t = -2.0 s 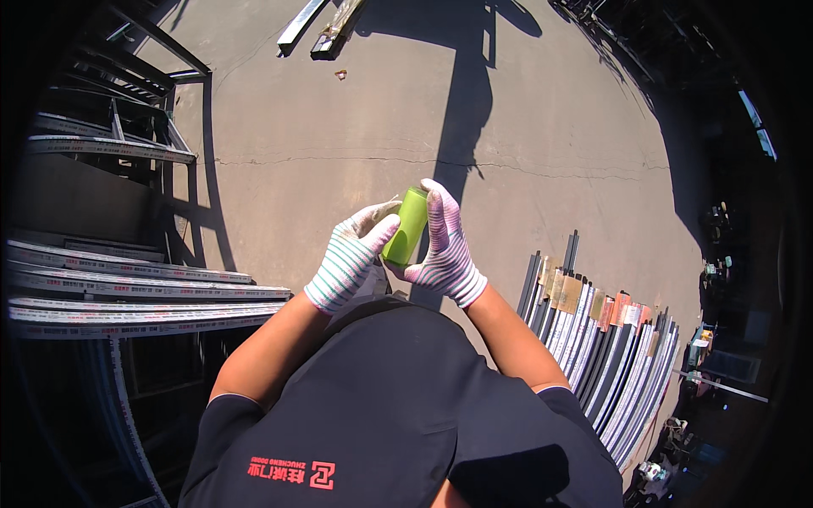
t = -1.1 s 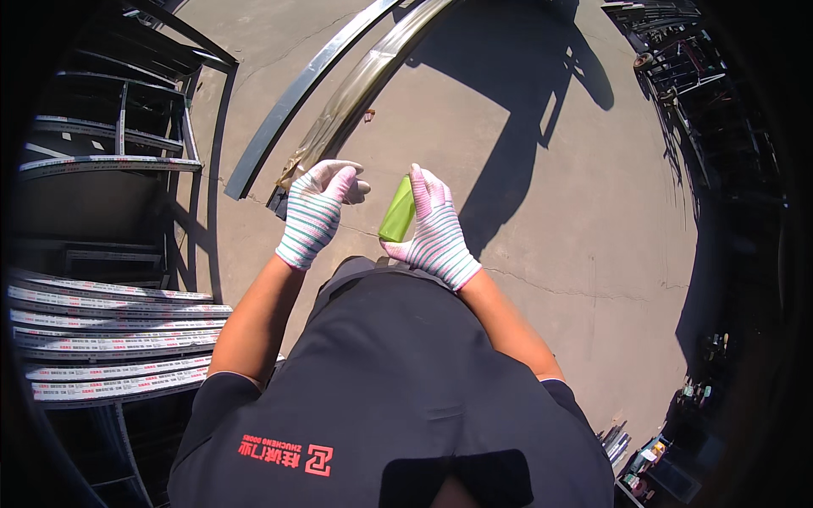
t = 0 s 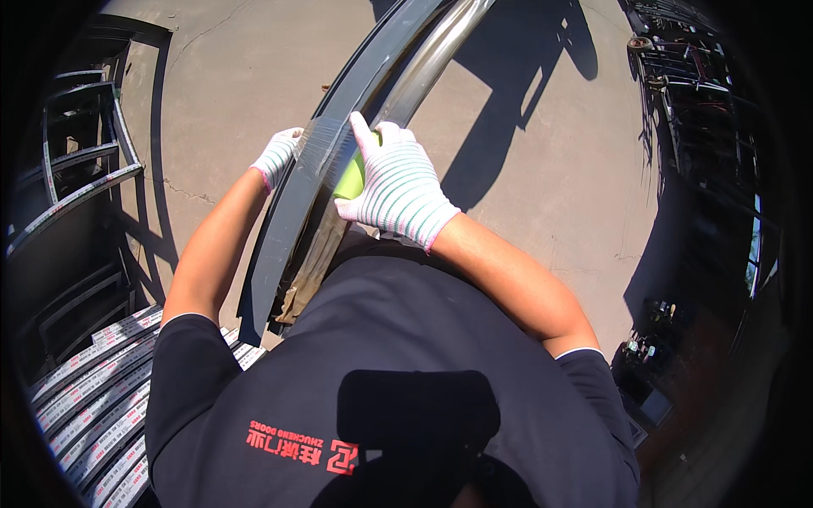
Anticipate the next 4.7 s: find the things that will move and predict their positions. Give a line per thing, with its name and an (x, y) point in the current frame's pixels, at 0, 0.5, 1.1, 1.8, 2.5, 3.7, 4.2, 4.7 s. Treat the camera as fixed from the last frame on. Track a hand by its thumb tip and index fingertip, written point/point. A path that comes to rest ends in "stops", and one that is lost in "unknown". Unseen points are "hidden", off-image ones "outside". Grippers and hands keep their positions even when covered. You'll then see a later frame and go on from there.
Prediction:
green roll of stretch film: (352, 175) (382, 186) hidden hidden hidden hidden (318, 148) (314, 144)
long grey metal profile: (340, 108) (340, 108) (340, 108) (340, 108) (340, 108) (340, 108) (366, 58) (389, 33)
right hand: (345, 203)/(362, 117) (373, 217)/(389, 139) (346, 188)/(346, 163) (345, 176)/(336, 167) (313, 144)/(325, 125) (312, 171)/(338, 158) (306, 160)/(330, 145) (294, 156)/(320, 124)

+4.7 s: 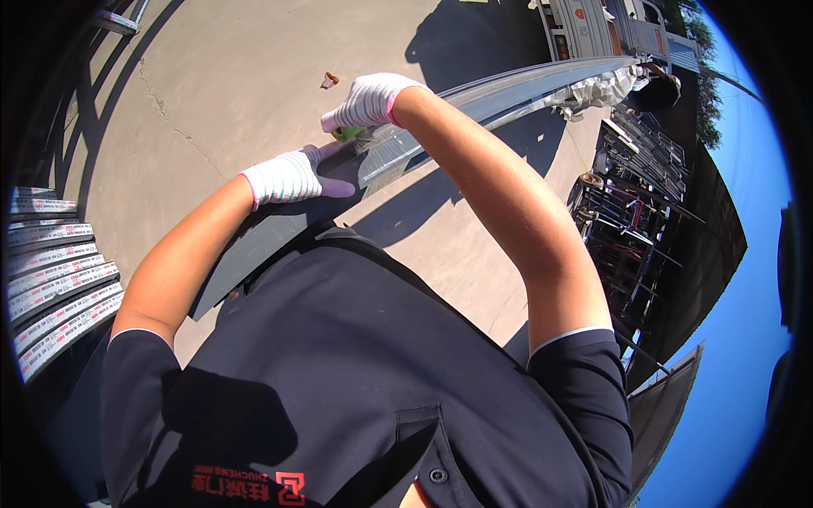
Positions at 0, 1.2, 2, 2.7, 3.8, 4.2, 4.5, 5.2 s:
green roll of stretch film: (348, 131) (372, 195) (344, 160) (325, 136) (373, 187) (364, 216) (355, 188) (331, 105)
long grey metal profile: (489, 104) (441, 132) (414, 133) (426, 116) stops
left hand: (351, 194)/(343, 145) (317, 202)/(319, 141) (319, 180)/(320, 159) (322, 148)/(320, 160) (335, 139)/(335, 162) (327, 142)/(319, 163) (347, 159)/(348, 165) (337, 106)/(337, 107)
right hand: (330, 130)/(359, 117) (350, 215)/(406, 171) (327, 184)/(326, 169) (345, 225)/(346, 217) (360, 211)/(408, 146) (348, 236)/(395, 192) (320, 208)/(334, 181) (377, 151)/(410, 120)

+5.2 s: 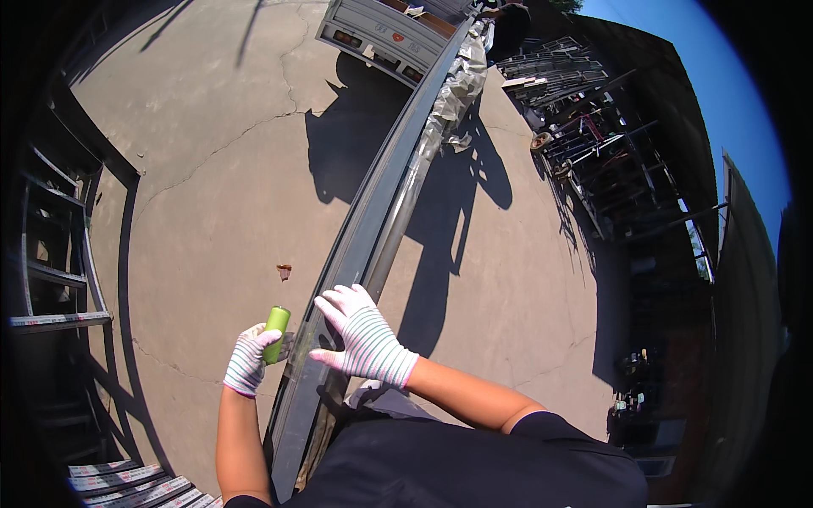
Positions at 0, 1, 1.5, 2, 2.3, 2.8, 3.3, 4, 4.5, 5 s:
green roll of stretch film: (274, 334) (355, 382) (270, 328) (324, 341) (388, 366) (455, 379) (492, 384) hidden hidden (555, 201)
left hand: (277, 334)/(281, 329) (307, 337)/(313, 343) (279, 323)/(280, 316) (286, 311)/(285, 299) (325, 325)/(300, 299) (347, 354)/(336, 311) (351, 387)/(329, 381) (426, 251)/(411, 245) (472, 182)/(460, 178) (466, 186)/(453, 187)
right hand: (320, 356)/(325, 310) (348, 396)/(346, 356) (355, 347)/(361, 322) (322, 376)/(308, 323) (394, 392)/(397, 365) (470, 415)/(479, 412) (485, 389)/(492, 381) (499, 353)/(503, 363) (507, 294)/(507, 309) (552, 197)/(554, 203)

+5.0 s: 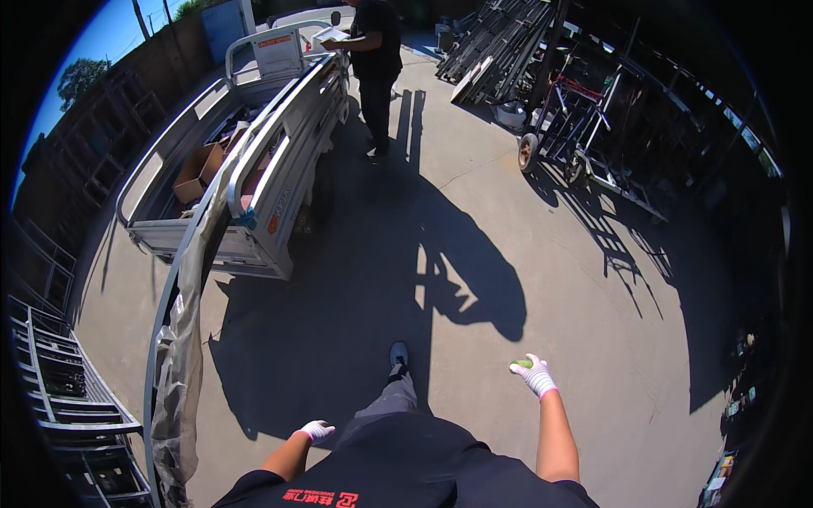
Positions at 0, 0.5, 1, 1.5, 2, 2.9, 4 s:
green roll of stretch film: (522, 366) (528, 285) (526, 229) hidden hidden (453, 56) (432, 40)
left hand: (335, 430)/(328, 427) (367, 249)/(362, 250) (398, 250)/(395, 256) (402, 187)/(400, 192) (394, 145)/(393, 149) (438, 59)/(440, 61) (434, 39)/(435, 43)
right hand: (509, 373)/(528, 360) (500, 367)/(514, 377) (519, 226)/(530, 231) (509, 204)/(518, 216) (498, 160)/(507, 175) (449, 60)/(456, 52) (433, 45)/(432, 34)

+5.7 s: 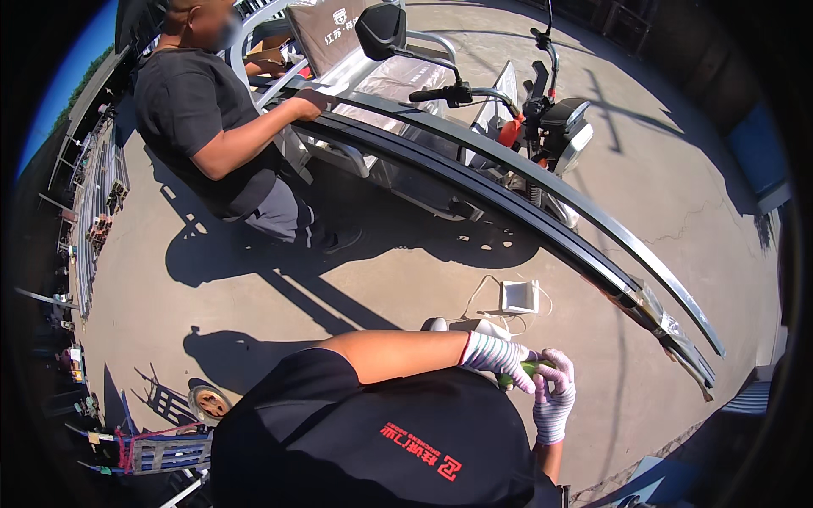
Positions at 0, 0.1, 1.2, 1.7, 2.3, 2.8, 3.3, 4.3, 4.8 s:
green roll of stretch film: (521, 372) (524, 369) (526, 357) (549, 347) (530, 338) (502, 323) (508, 314) (540, 303) (548, 282)
left hand: (530, 396)/(532, 383) (539, 390)/(539, 380) (536, 360)/(538, 347) (551, 356)/(552, 334) (541, 335)/(542, 333) (498, 279)/(511, 310) (510, 273)/(519, 304) (547, 268)/(549, 298) (550, 242)/(546, 270)
right hand: (530, 380)/(538, 372) (538, 373)/(545, 368) (542, 347)/(540, 343) (558, 357)/(558, 329) (548, 333)/(551, 329) (526, 322)/(514, 300) (531, 321)/(520, 296) (560, 317)/(555, 299) (553, 296)/(551, 265)

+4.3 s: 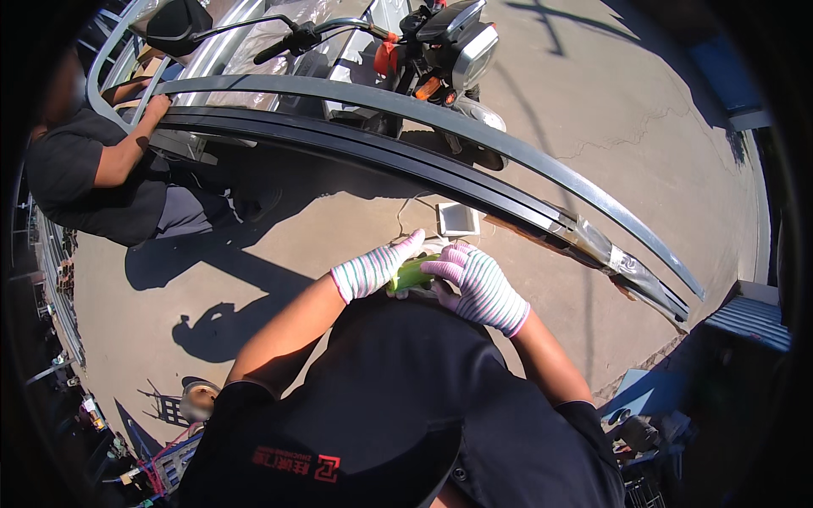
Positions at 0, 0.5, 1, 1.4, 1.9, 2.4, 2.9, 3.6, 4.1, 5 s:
green roll of stretch film: (417, 272) (428, 242) (500, 124) (484, 139) (486, 128) (498, 124) (510, 127) (508, 132) (519, 148) (516, 146)
long grey metal profile: (426, 112) (426, 112) (359, 125) (357, 128) (365, 123) (311, 109) (342, 106) (366, 113) (372, 117) (379, 121)
bundle of long black profiles in plastic wrap: (409, 159) (409, 159) (355, 165) (350, 164) (353, 164) (302, 148) (334, 157) (362, 163) (373, 162) (375, 150)
left hand: (420, 228)/(438, 256) (423, 193)/(430, 223) (305, 161)/(327, 158) (279, 149)/(310, 138) (278, 148)/(314, 135) (286, 157)/(323, 140) (287, 158)/(330, 145) (336, 169)/(378, 159) (419, 171)/(441, 159) (414, 161)/(425, 150)
right hand: (443, 287)/(427, 271) (434, 259)/(433, 218) (488, 128)/(502, 136) (476, 143)/(497, 156) (480, 133)/(502, 147) (491, 128)/(508, 136) (497, 133)/(518, 138) (504, 135)/(518, 152) (522, 148)/(528, 166) (517, 150)/(523, 163)

